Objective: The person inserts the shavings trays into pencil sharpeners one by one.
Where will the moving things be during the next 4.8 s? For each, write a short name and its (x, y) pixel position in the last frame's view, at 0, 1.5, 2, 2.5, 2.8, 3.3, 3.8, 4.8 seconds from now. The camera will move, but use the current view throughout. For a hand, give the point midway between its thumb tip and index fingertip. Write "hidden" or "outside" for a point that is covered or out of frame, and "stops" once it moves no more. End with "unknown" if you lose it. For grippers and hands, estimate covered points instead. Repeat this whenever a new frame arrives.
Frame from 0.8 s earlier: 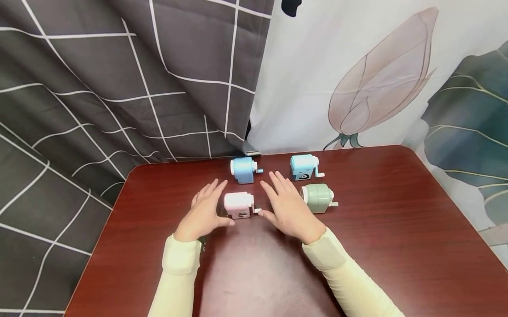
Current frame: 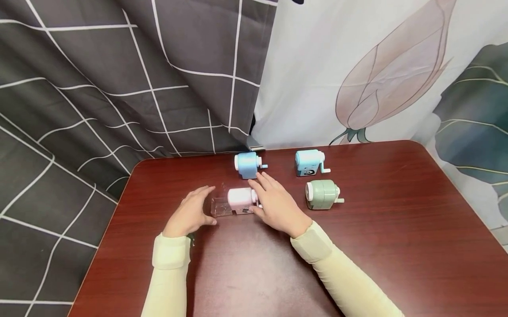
left hand: (217, 205) (223, 207) (226, 206) (228, 206) (229, 205) (234, 204) stops

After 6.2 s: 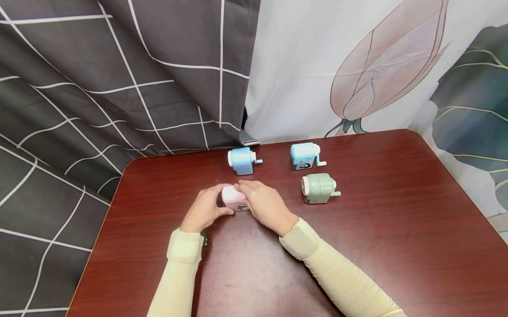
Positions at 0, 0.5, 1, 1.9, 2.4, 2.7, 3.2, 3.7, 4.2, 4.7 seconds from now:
left hand: (235, 200) (237, 198) (238, 197) (234, 196) (251, 176) (297, 181) (311, 190) (313, 192) (312, 193) (303, 191)
right hand: (241, 194) (241, 194) (241, 194) (244, 191) (300, 169) (315, 177) (315, 182) stops

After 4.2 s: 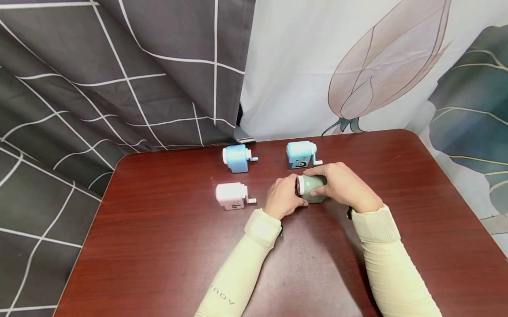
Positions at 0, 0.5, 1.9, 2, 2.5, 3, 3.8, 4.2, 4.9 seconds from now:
dark translucent green shavings tray: (300, 194) (294, 191) (289, 192) (289, 193) (290, 192) (292, 192) (294, 192) (295, 192) (298, 193)
left hand: (308, 192) (299, 191) (287, 192) (287, 192) (291, 193) (293, 193) (299, 192) (302, 192) (306, 192)

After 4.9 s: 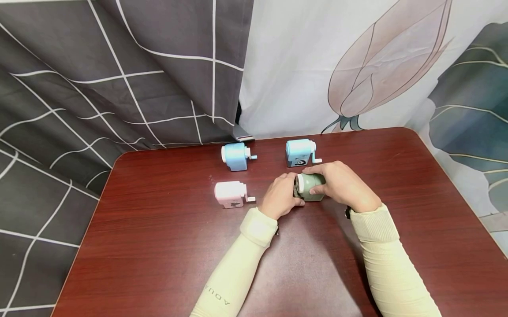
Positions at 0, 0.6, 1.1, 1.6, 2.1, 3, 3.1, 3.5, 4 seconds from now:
left hand: (306, 191) (308, 188) (309, 187) (311, 188) (311, 187) (310, 187) (308, 188) (294, 173) (286, 143)
right hand: (311, 184) (312, 183) (310, 183) (311, 183) (311, 183) (311, 183) (311, 183) (311, 176) (308, 142)

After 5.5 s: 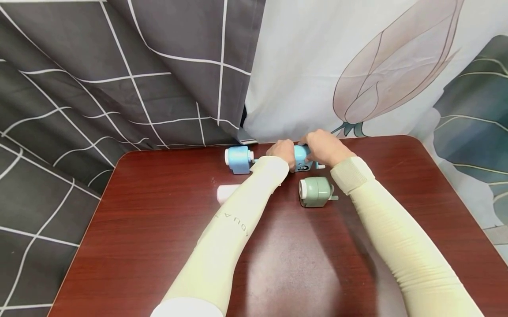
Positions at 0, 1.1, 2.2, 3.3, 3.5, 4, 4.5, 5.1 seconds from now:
left hand: (295, 161) (295, 160) (295, 159) (296, 160) (296, 161) (297, 159) (296, 158) (283, 158)

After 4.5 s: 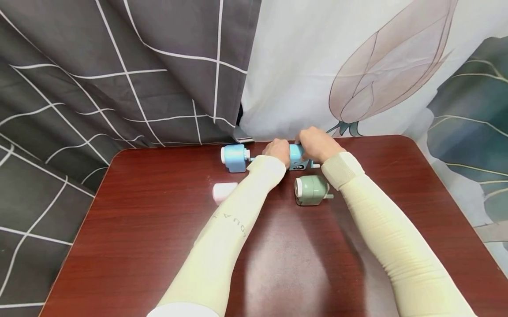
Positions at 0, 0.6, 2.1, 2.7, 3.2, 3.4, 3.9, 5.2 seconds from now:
left hand: (292, 157) (279, 157) (282, 160) (287, 161) (288, 162) stops

